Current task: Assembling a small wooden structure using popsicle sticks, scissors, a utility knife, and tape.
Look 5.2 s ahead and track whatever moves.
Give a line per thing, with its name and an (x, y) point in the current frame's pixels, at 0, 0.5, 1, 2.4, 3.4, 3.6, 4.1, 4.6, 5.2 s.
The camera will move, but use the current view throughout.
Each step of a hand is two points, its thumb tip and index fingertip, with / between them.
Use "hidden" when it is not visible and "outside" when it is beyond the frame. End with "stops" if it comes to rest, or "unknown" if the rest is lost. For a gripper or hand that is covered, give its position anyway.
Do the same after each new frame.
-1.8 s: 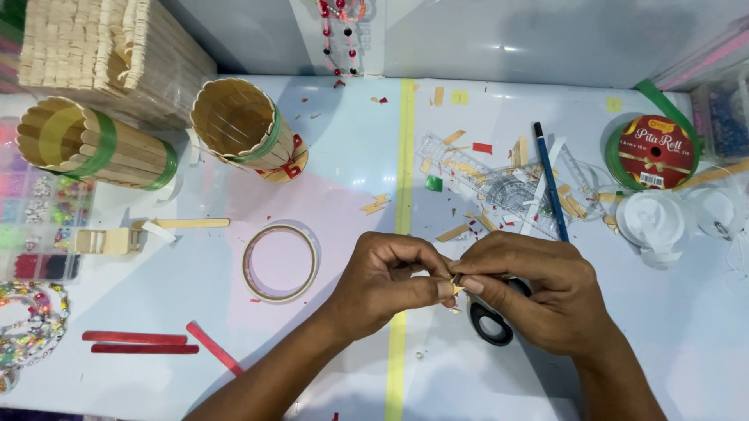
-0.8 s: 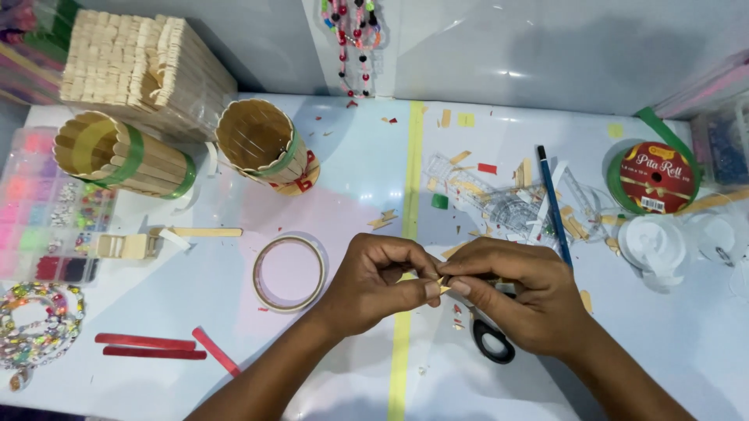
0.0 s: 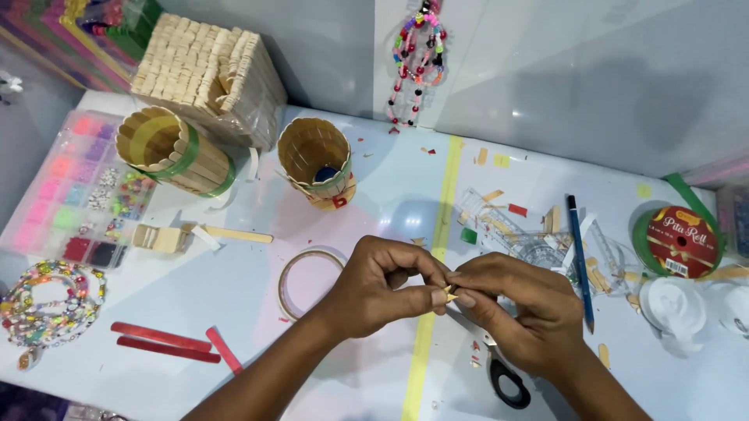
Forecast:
tiny cut piece of popsicle stick: (449, 295) (449, 298) (450, 297) (451, 301) (451, 304) (450, 302) (452, 301) (458, 301) (465, 294)
left hand: (447, 297)/(442, 297) (446, 300)/(444, 299) (447, 299)/(447, 299) (447, 304)/(448, 301) (448, 306)/(447, 305) (449, 304)/(448, 303) (450, 304)/(449, 303) (456, 302)/(451, 302) (467, 298)/(462, 296)
right hand: (458, 299)/(452, 278) (458, 297)/(455, 278) (463, 297)/(457, 279) (459, 300)/(456, 281) (470, 298)/(461, 280) (463, 296)/(459, 280) (463, 296)/(460, 282) (475, 294)/(467, 280) (504, 289)/(492, 274)

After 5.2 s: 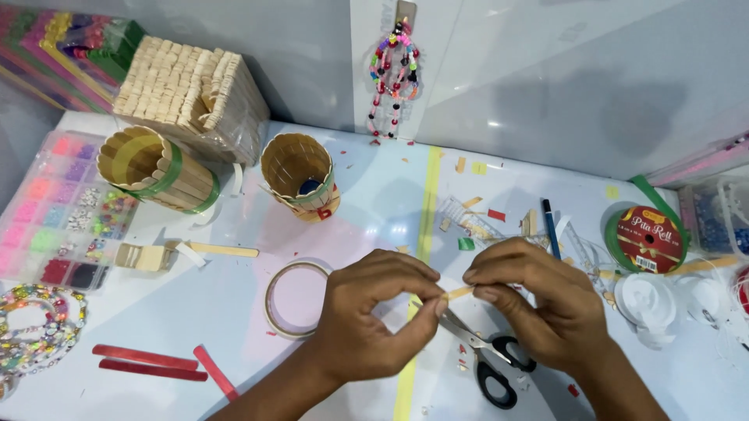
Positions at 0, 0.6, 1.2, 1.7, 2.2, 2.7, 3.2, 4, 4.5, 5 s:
left hand: (447, 301)/(442, 299) (440, 290)/(444, 291) (436, 295)/(441, 299) (435, 304)/(440, 305) (432, 306)/(439, 312) (434, 303)/(440, 306) (434, 302)/(441, 305) (434, 303)/(440, 304) (437, 304)/(441, 307) (447, 308)/(454, 311)
right hand: (482, 290)/(470, 277) (476, 277)/(462, 259) (457, 300)/(452, 279) (459, 301)/(451, 280) (457, 309)/(452, 290) (455, 304)/(454, 285) (457, 301)/(454, 282) (461, 294)/(449, 277) (463, 298)/(451, 283) (462, 294)/(453, 286)

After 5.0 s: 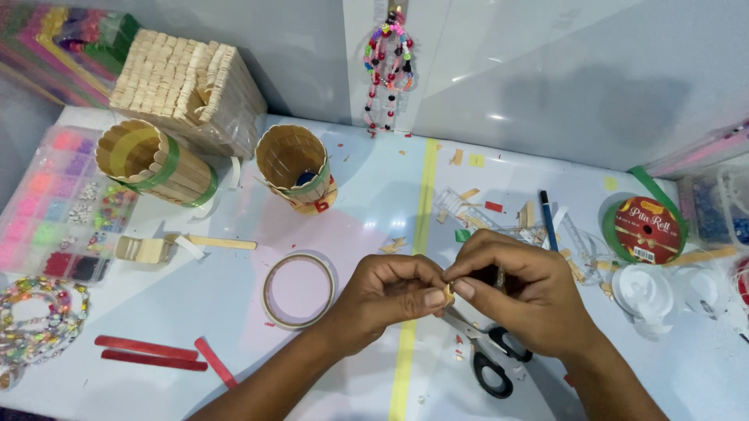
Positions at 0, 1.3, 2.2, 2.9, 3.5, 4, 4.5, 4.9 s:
tiny cut piece of popsicle stick: (448, 295) (453, 295) (440, 274) (420, 256) (429, 265) (402, 227) (425, 261) (422, 268)
yellow and silver utility knife: (500, 278) (503, 282) (501, 278) hidden hidden (526, 324) hidden hidden
left hand: (441, 297)/(448, 300) (447, 300)/(452, 298) (438, 278)/(434, 281) (418, 262)/(424, 266) (428, 271)/(432, 273) (400, 236)/(401, 233) (418, 265)/(423, 265) (420, 275)/(421, 275)
right hand: (456, 283)/(446, 275) (455, 288)/(449, 282) (448, 276)/(442, 268) (460, 262)/(433, 228) (451, 264)/(433, 246) (493, 280)/(491, 268) (437, 263)/(426, 254) (433, 267)/(422, 260)

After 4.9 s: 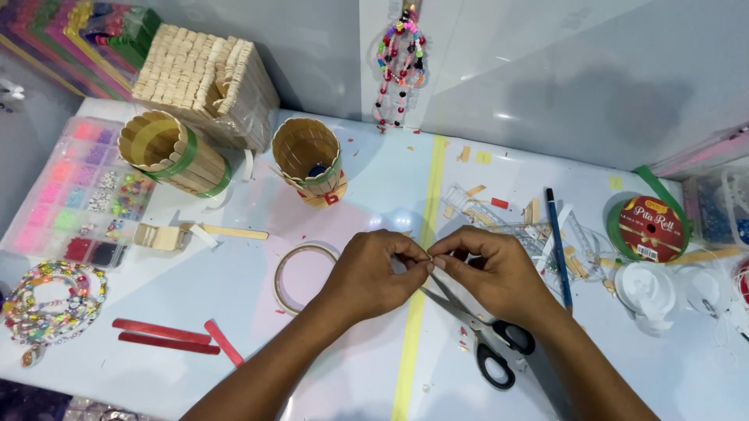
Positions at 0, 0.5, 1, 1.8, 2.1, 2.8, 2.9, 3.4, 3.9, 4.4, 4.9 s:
tiny cut piece of popsicle stick: (429, 260) (431, 263) (397, 223) (375, 262) (375, 262) (375, 262) (375, 259) (376, 244) (381, 241) stops
left hand: (427, 266)/(427, 266) (422, 269)/(426, 268) (386, 224)/(391, 228) (370, 233)/(379, 225) (362, 259)/(372, 249) (362, 253)/(374, 244) (368, 261)/(369, 250) (364, 247)/(365, 239) (371, 244)/(372, 237) (374, 244)/(377, 237) (373, 239)/(379, 231)
right hand: (439, 259)/(429, 252) (443, 263)/(433, 263) (444, 251)/(435, 251) (426, 240)/(414, 228) (422, 234)/(409, 228) (427, 229)/(419, 226) (427, 230)/(419, 227) (418, 236)/(410, 232) stops

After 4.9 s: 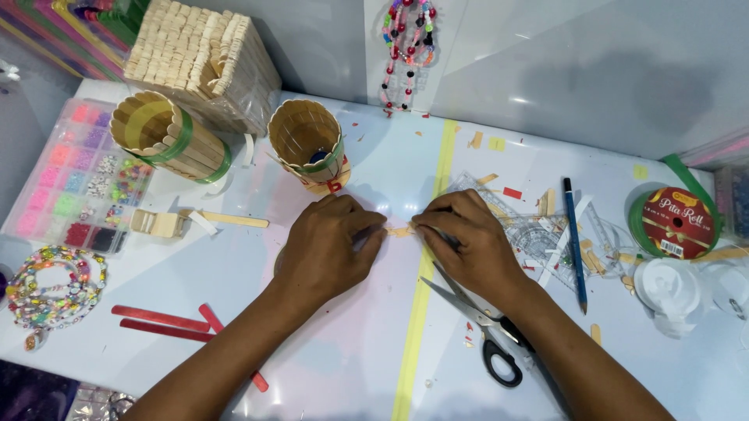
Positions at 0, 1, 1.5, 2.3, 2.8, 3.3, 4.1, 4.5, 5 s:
yellow and silver utility knife: (448, 241) (537, 308) (537, 308) (537, 308) (537, 308) (537, 308) (543, 310) (579, 293) hidden
left hand: (375, 229)/(383, 221) (415, 276)/(427, 269) (504, 344)/(481, 353) (470, 348)/(496, 351) (473, 342)/(495, 350) (469, 340)/(498, 347) (464, 281)/(489, 274) (459, 264)/(469, 259) (447, 240)/(453, 236)
right hand: (421, 224)/(413, 223) (539, 236)/(537, 221) (572, 275)/(569, 260) (565, 277)/(562, 262) (555, 273)/(550, 257) (548, 271)/(543, 257) (525, 305)/(528, 284) (562, 279)/(576, 270) (526, 259)/(520, 245)

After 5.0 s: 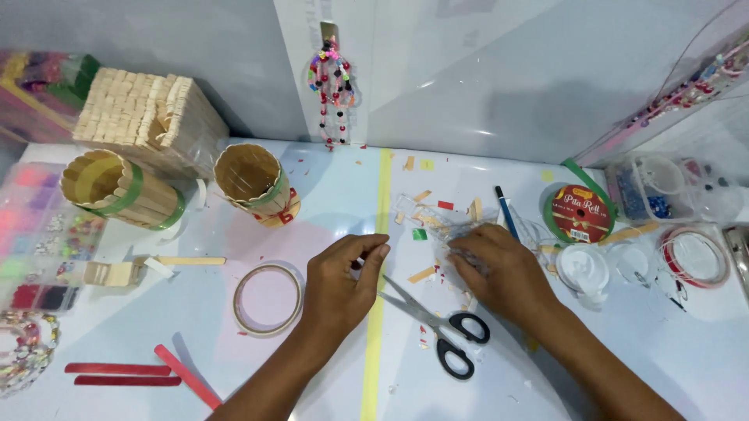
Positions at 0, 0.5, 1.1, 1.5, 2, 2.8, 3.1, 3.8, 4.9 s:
clear plastic ruler: (429, 220) (437, 226) (413, 242) (402, 247) (406, 247) (486, 204) stops
short flat popsicle stick offcut: (410, 163) (410, 163) (410, 163) (410, 163) (410, 163) (410, 163) (408, 163) (409, 165) (426, 222)
left hand: (382, 246)/(388, 242) (372, 244)/(373, 235) (393, 248)/(386, 254) (382, 252)/(391, 265) (363, 236)/(372, 243) (363, 233)/(371, 229) (368, 232)/(379, 233) (363, 225)/(381, 247) (390, 251)/(392, 250)
right hand: (458, 255)/(450, 245) (426, 220)/(436, 206) (410, 255)/(416, 256) (389, 261)/(398, 265) (425, 263)/(424, 237) (418, 168)/(414, 149) (412, 168)/(410, 155) (411, 168)/(411, 155) (428, 228)/(424, 233)

